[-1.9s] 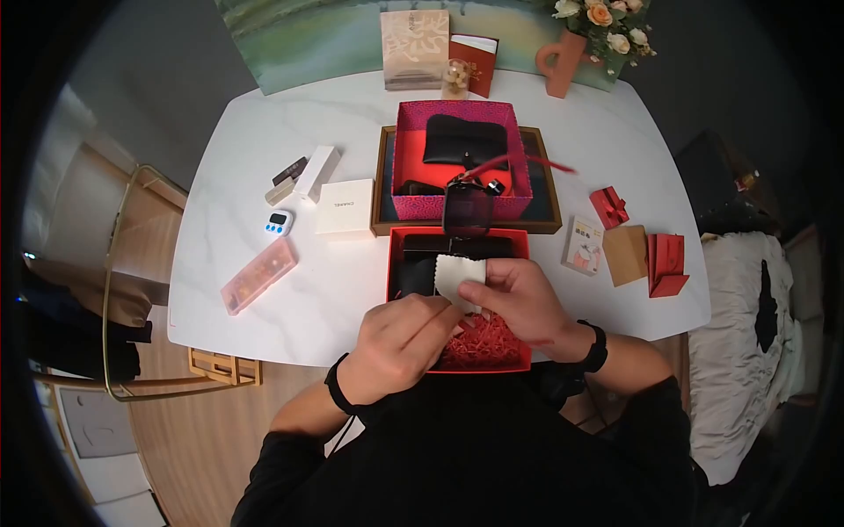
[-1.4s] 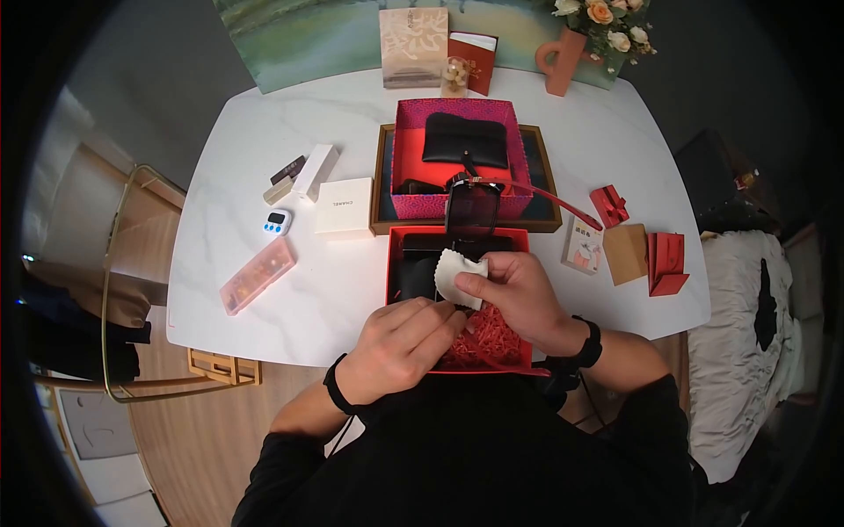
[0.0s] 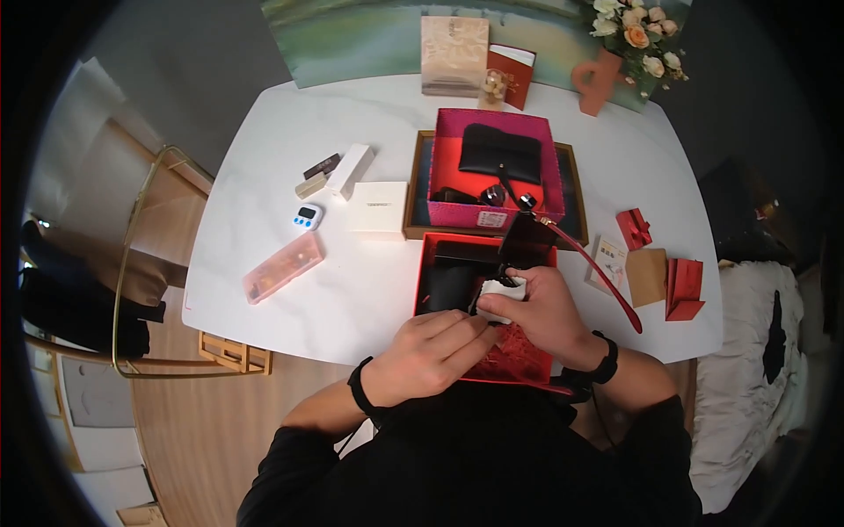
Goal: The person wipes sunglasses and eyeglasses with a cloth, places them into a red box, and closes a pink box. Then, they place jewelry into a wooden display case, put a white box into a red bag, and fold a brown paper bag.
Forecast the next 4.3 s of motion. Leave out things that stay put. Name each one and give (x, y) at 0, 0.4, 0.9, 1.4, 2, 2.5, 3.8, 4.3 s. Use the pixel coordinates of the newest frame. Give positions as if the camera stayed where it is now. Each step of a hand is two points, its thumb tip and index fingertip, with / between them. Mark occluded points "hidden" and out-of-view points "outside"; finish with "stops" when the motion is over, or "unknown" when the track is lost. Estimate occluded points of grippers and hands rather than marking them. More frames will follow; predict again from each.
dark sunglasses with red arms: (509, 267) (510, 265) (519, 270) (506, 259) (495, 250) (499, 251) (504, 258) (506, 257)
left hand: (477, 351)/(492, 332) (480, 347)/(489, 332) (477, 348)/(488, 334) (470, 342)/(483, 327) (474, 333)/(485, 319) (471, 333)/(482, 322) stops
right hand: (485, 299)/(479, 295) (491, 286)/(491, 300) (479, 306)/(483, 304) (481, 292)/(490, 268) (477, 300)/(480, 288) (489, 297)/(482, 303) stops

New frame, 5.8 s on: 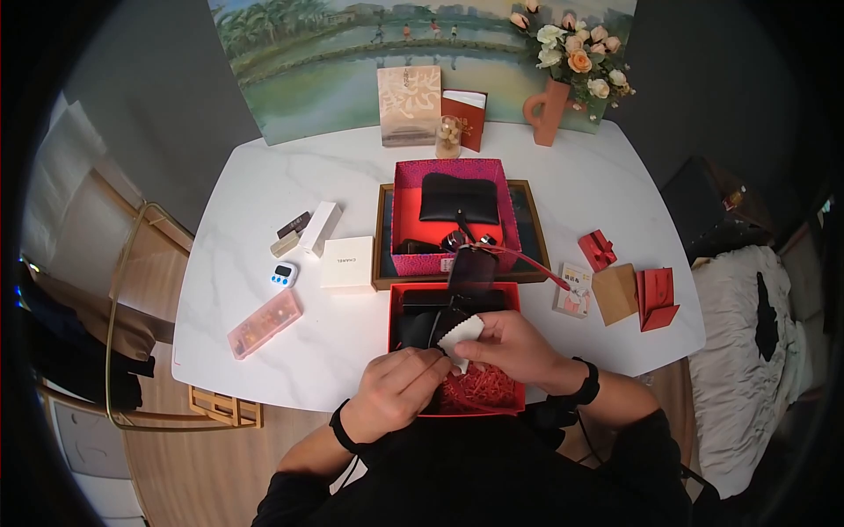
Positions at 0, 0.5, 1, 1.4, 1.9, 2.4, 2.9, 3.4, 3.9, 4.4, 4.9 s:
white cleaning cloth: (460, 339) (462, 325) (459, 325) (461, 315) (459, 327) (458, 345) (465, 345) (471, 348) (468, 339) (474, 334) (462, 336)
left hand: (441, 374)/(448, 361) (437, 374)/(444, 361) (441, 382)/(456, 366) (438, 379)/(453, 361) (436, 378)/(450, 361) (436, 388)/(452, 372) (442, 390)/(456, 374) (440, 392)/(450, 379) (432, 381)/(441, 363) (434, 381)/(444, 363) (439, 386)/(452, 368)
right hand: (453, 351)/(444, 348) (465, 327)/(461, 332) (462, 327)/(465, 331) (460, 326)/(452, 320) (453, 336)/(438, 334) (450, 356)/(439, 353) (447, 356)/(438, 349) (454, 346)/(447, 345) (458, 348)/(448, 345) (468, 337)/(460, 334) (475, 345)/(466, 329)

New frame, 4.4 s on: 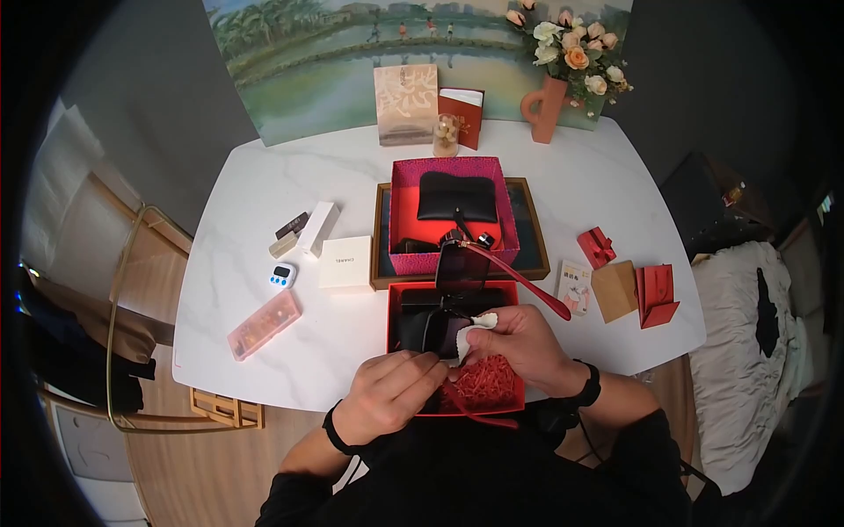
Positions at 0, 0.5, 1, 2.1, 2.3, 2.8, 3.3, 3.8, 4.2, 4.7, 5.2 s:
dark sunglasses with red arms: (454, 296) (467, 309) (471, 299) (465, 312) (467, 314) (466, 315) (472, 308) (474, 319) stops
white cleaning cloth: (472, 333) (460, 335) (459, 322) (451, 339) (452, 347) (457, 352) (463, 329) (468, 337) (471, 340) (474, 347) (462, 355)
right hand: (466, 336)/(459, 333) (474, 344)/(464, 328) (470, 354)/(454, 330) (464, 364)/(445, 353) (461, 372)/(452, 363) (472, 375)/(461, 362) (475, 355)/(455, 331) (476, 364)/(464, 345) (481, 369)/(475, 353) (482, 370)/(481, 362) (465, 378)/(460, 372)

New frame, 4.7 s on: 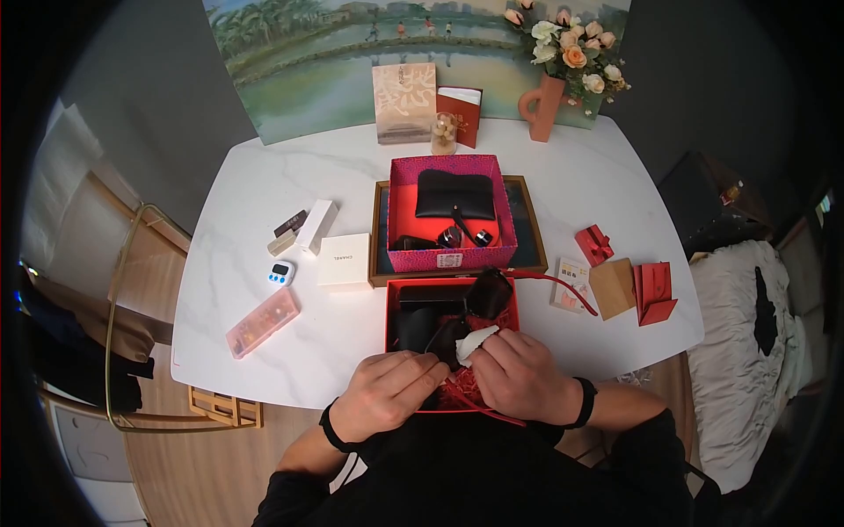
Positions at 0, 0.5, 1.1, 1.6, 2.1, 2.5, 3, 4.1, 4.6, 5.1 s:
white cleaning cloth: (472, 343) (460, 351) (461, 338) (461, 326) (470, 320) (467, 336) (465, 326) (455, 328) (453, 331) (450, 337)
right hand: (480, 366)/(479, 358) (463, 374)/(458, 368) (470, 367)/(456, 348) (466, 357)/(450, 341) (478, 352)/(465, 338) (462, 372)/(450, 360) (468, 356)/(453, 343) (476, 358)/(458, 330) (474, 348)/(461, 325) (464, 359)/(455, 337)

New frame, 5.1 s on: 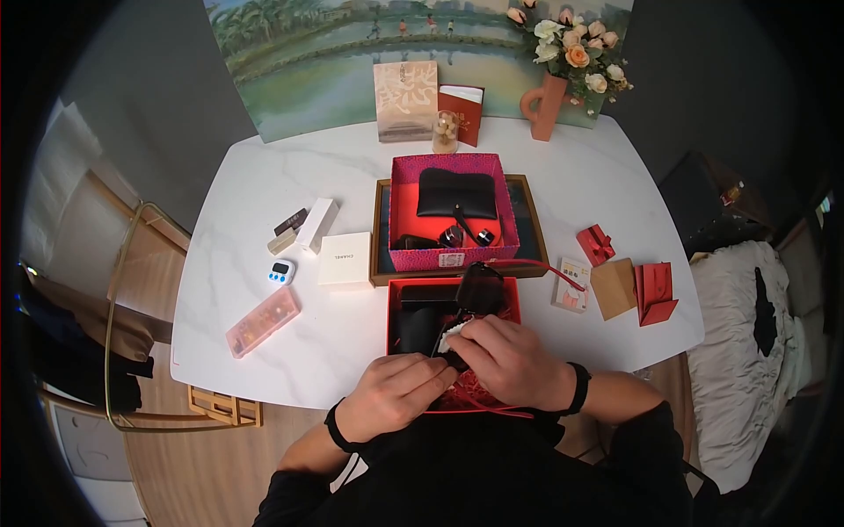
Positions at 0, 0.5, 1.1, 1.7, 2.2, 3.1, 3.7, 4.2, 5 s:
white cleaning cloth: (452, 337) (457, 329) (454, 340) (455, 349) (453, 342) (455, 359) (460, 344) (447, 352) (452, 345)
right hand: (467, 360)/(457, 337) (463, 358)/(455, 338) (466, 362)/(458, 348) (466, 367)/(463, 358) (465, 364)/(458, 351) (472, 369)/(470, 360) (481, 353)/(475, 341) (469, 361)/(461, 350) (474, 355)/(471, 348)

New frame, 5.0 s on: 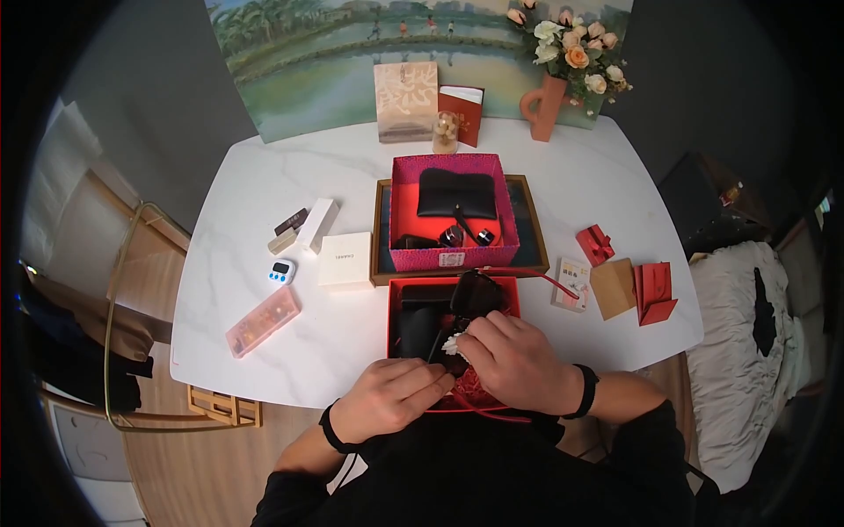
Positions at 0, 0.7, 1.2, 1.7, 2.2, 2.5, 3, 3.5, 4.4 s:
dark sunglasses with red arms: (464, 315) (472, 313) (477, 319) (474, 316) (481, 319) (471, 311) (480, 319) (467, 306) (466, 305)
right hand: (474, 354)/(472, 347) (478, 355)/(476, 345) (464, 370)/(459, 357) (479, 371)/(477, 363) (466, 369)/(461, 360) (479, 356)/(484, 346) (464, 369)/(458, 359) (476, 345)/(471, 332) (477, 349)/(479, 337)

